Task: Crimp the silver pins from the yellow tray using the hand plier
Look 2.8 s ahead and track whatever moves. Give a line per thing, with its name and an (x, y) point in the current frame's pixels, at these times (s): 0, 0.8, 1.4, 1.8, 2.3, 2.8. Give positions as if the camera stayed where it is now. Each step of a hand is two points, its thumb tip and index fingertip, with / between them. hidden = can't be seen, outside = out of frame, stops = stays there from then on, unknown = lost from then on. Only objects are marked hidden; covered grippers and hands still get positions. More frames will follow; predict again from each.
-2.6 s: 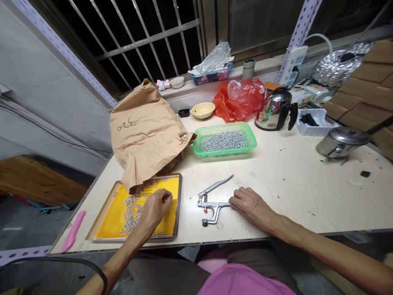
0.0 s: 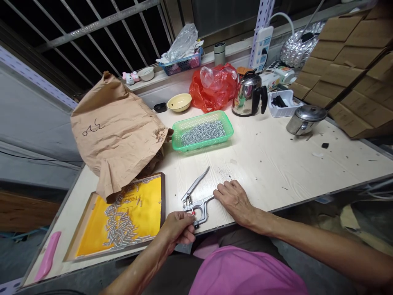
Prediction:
silver hand plier: (198, 202) (205, 205) (208, 203) (209, 203) (208, 199) (213, 193)
small silver pin: (193, 216) (200, 218) (202, 218) (203, 218) (202, 218) hidden
left hand: (201, 216)/(194, 223) (208, 219)/(200, 226) (211, 218)/(204, 224) (209, 218)/(204, 223) (203, 214)/(199, 226) (212, 201)/(211, 184)
right hand: (220, 194)/(219, 197) (210, 178)/(211, 180) (210, 178)/(213, 179) (225, 207)/(212, 180) (224, 202)/(222, 187) (226, 202)/(217, 184)

